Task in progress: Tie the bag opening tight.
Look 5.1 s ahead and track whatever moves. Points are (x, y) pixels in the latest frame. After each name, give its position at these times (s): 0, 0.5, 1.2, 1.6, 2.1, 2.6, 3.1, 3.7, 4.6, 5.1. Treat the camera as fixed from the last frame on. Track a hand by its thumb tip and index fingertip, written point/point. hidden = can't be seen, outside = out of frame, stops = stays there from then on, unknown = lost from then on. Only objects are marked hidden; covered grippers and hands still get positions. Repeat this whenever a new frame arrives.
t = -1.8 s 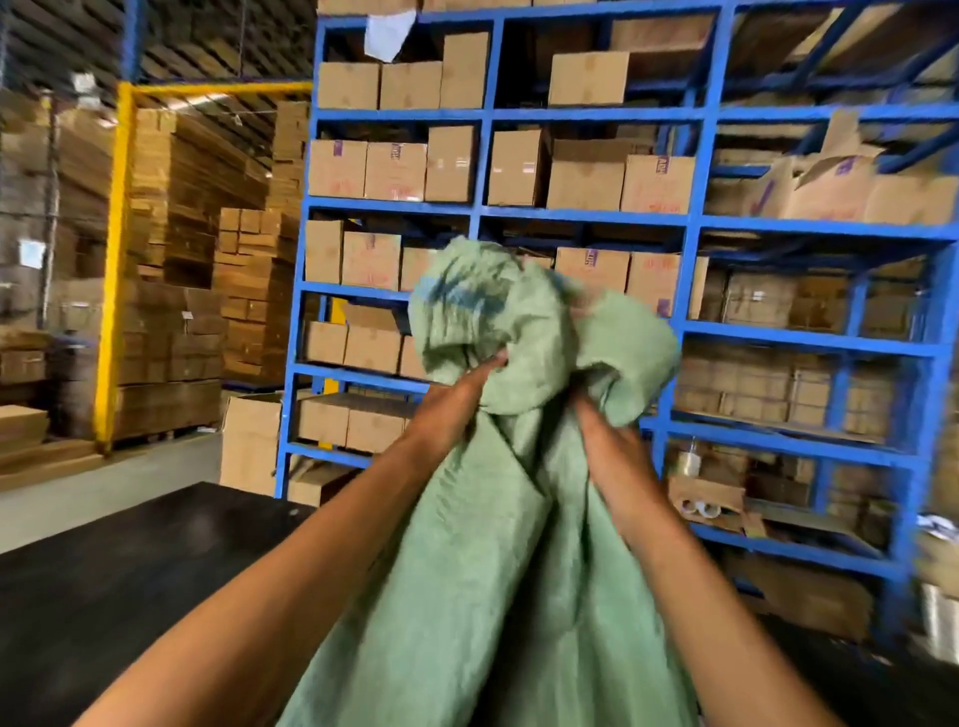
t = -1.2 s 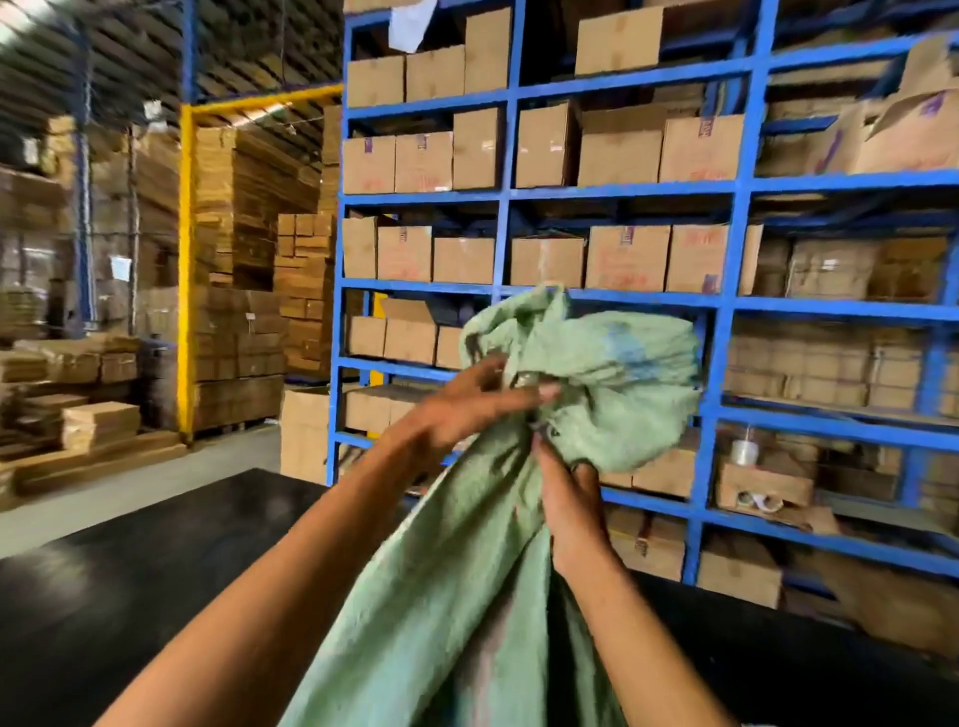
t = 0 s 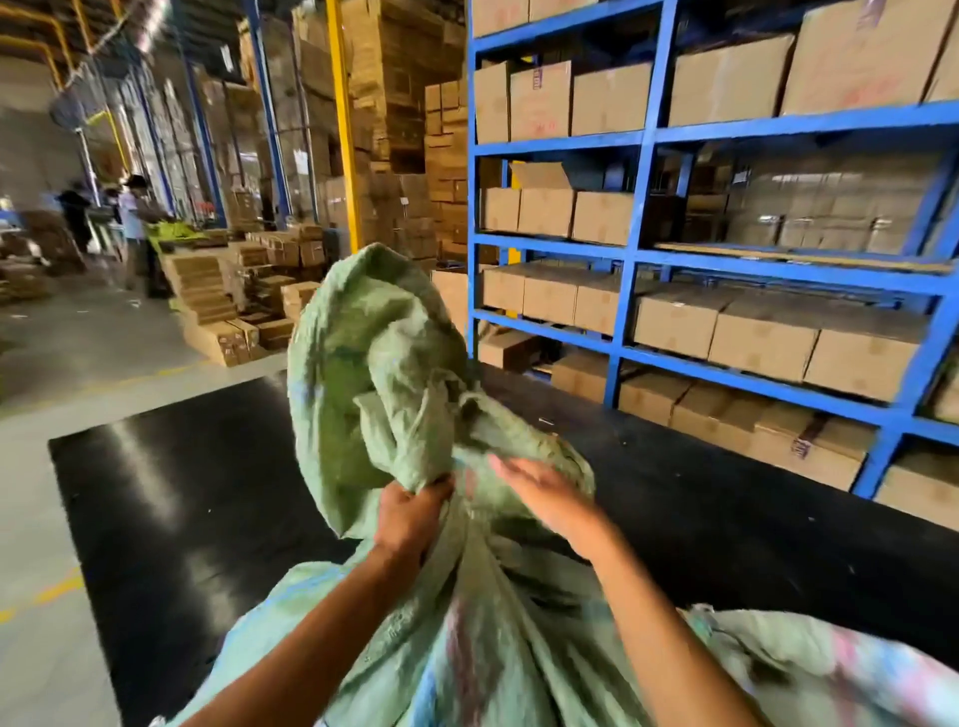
green woven sack: (450, 577) (447, 596) outside outside outside outside outside outside outside outside
left hand: (460, 475)/(454, 476) (482, 403)/(470, 400) (930, 662)/(855, 588) outside outside outside outside outside/(926, 726) outside outside
right hand: (481, 459)/(489, 480) (527, 536)/(538, 576) outside outside outside outside outside outside outside outside

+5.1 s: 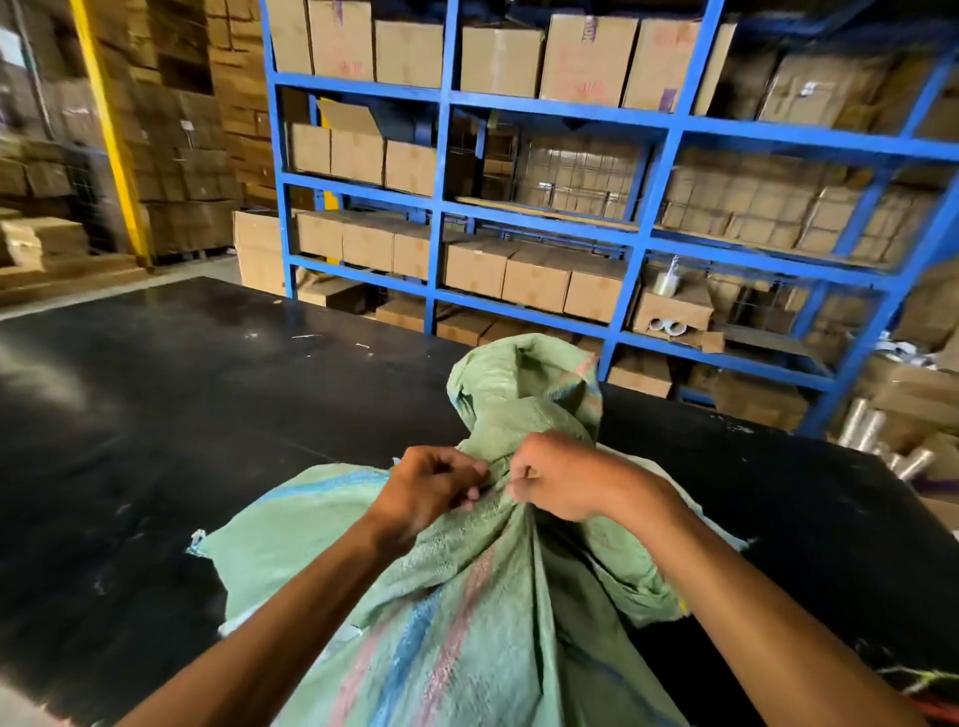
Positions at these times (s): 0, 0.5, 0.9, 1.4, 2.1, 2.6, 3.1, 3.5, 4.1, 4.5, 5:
green woven sack: (479, 577) (433, 554) (364, 516) (329, 524) (333, 513) (333, 513) (333, 513) (333, 513) (333, 513) (333, 513) (375, 569)
yellow-green tie string: (499, 487) (528, 452) (389, 421) (388, 447) (422, 432) (470, 434) (438, 423) (403, 442) (402, 453) (401, 455) (424, 489)
left hand: (487, 468)/(488, 487) (451, 442)/(456, 461) (398, 425)/(397, 444) (374, 448)/(365, 457) (395, 422)/(391, 437) (380, 433)/(371, 450) (424, 441)/(435, 456) (383, 423)/(389, 444) (391, 455)/(390, 472) (388, 448)/(382, 455) (381, 541)/(407, 492)
right hand: (512, 480)/(537, 504) (419, 429)/(431, 448) (377, 333)/(373, 319) (388, 446)/(373, 424) (420, 369)/(424, 408) (555, 380)/(539, 393) (435, 313)/(430, 336) (403, 421)/(410, 410) (401, 454)/(400, 434) (397, 453)/(404, 460) (405, 527)/(448, 505)

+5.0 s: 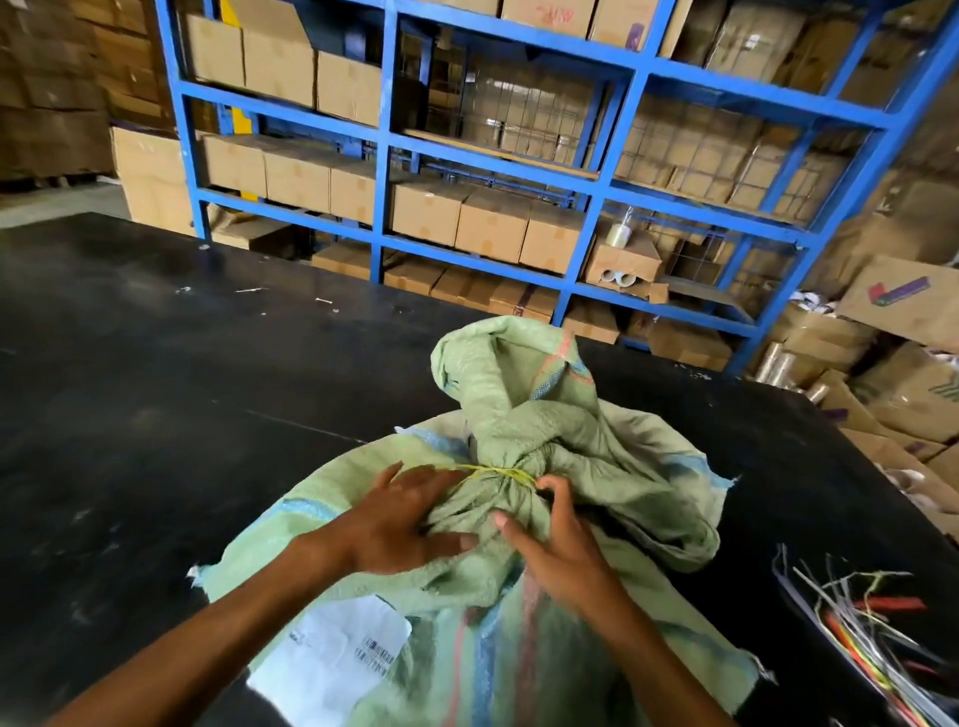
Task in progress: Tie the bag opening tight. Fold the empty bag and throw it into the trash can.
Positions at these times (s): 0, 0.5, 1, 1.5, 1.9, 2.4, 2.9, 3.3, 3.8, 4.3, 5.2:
green woven sack: (479, 570) (421, 449) (232, 320) (230, 422) (259, 422) stops
white striped woven sack: (667, 457) (667, 457) (667, 457) (667, 457) (597, 395) (630, 430) (652, 428) (608, 487) (631, 575) (620, 593) (595, 522)
yellow-green tie string: (502, 474) (434, 255) (221, 158) (244, 338) (258, 333) stops
left hand: (480, 538)/(477, 476) (368, 308)/(341, 336) (184, 212)/(178, 231) (232, 380)/(213, 384) (460, 431)/(464, 400) (507, 518)/(505, 467) (465, 521)/(478, 485) (496, 606)/(520, 587) (553, 668)/(512, 687) (561, 681)/(547, 677) (554, 594)/(529, 612)
right hand: (493, 518)/(526, 487) (429, 272)/(452, 261) (240, 176)/(263, 169) (284, 356)/(279, 334) (512, 457)/(522, 414) (593, 571)/(574, 522) (543, 571)/(527, 498) (563, 652)/(535, 590) (578, 692)/(555, 665) (589, 664)/(617, 696) (572, 597)/(574, 604)

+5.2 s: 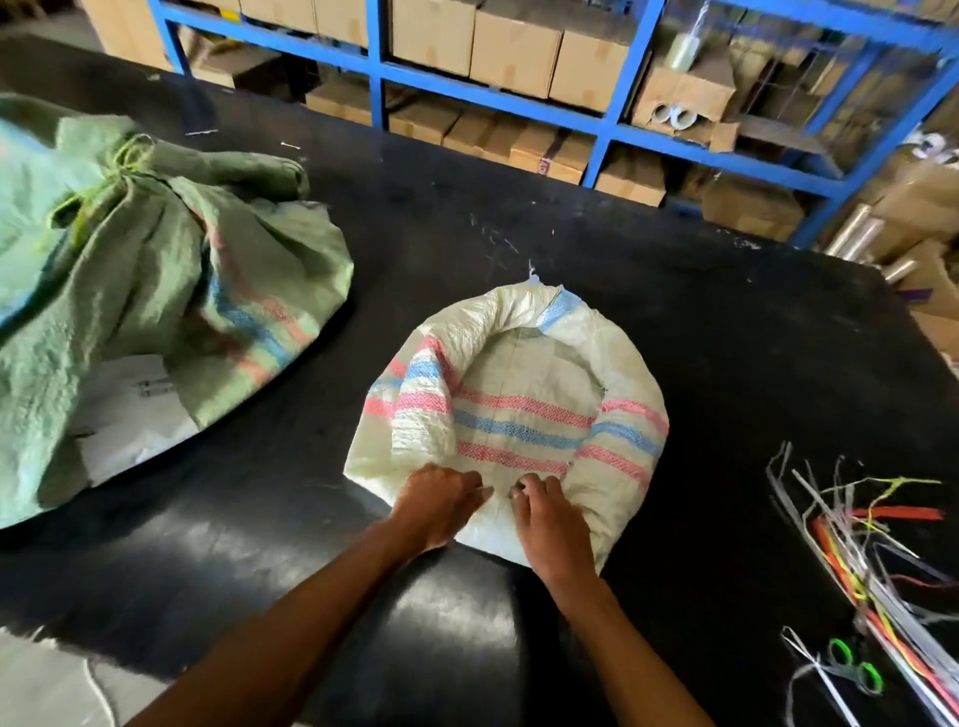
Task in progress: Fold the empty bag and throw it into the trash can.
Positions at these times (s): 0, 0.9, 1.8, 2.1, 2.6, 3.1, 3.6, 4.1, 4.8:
white striped woven sack: (509, 420) (527, 392) (519, 523) (508, 534) (518, 518) (540, 469) (562, 429) (576, 397) (577, 392)
left hand: (493, 482)/(468, 497) (498, 427)/(476, 434) (497, 534)/(471, 536) (485, 561)/(444, 560) (486, 537)/(465, 530) (512, 457)/(495, 462) (535, 410)/(519, 414) (550, 379)/(535, 384) (566, 377)/(546, 347)
right hand: (515, 486)/(521, 491) (504, 454)/(524, 467) (508, 588)/(515, 613) (505, 566)/(516, 595) (530, 535)/(531, 568) (536, 487)/(555, 514) (555, 408)/(564, 431) (559, 377)/(564, 396) (595, 409)/(586, 377)

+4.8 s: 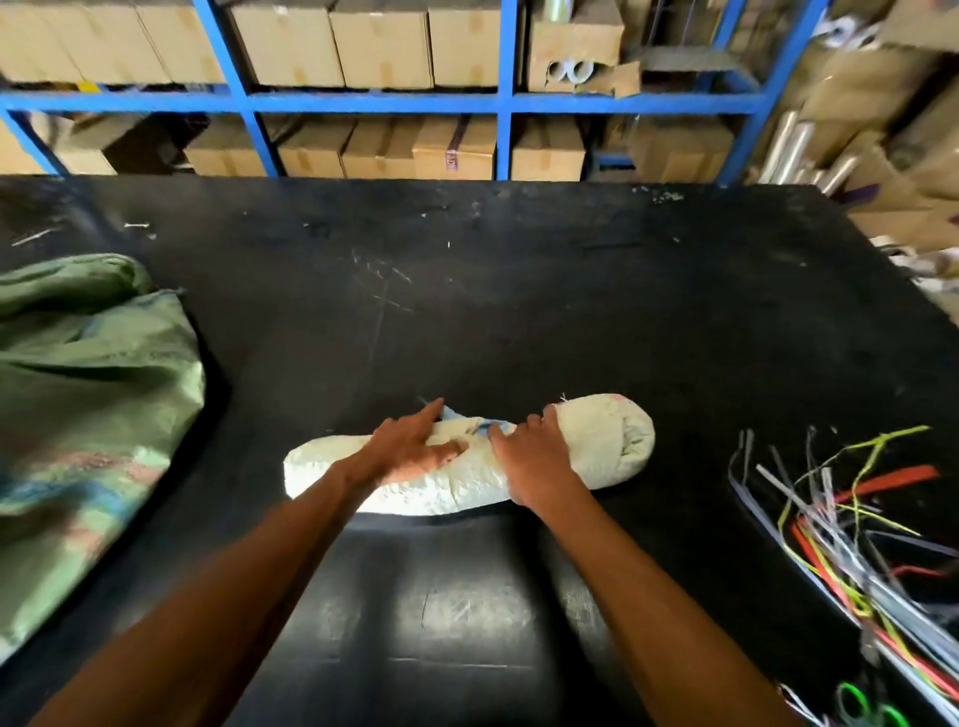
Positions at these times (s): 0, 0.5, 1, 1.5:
white striped woven sack: (477, 462) (450, 658) outside hidden
left hand: (466, 439)/(444, 400) outside/(446, 595) outside unknown
right hand: (511, 466)/(496, 426) (482, 685)/(493, 602) outside unknown

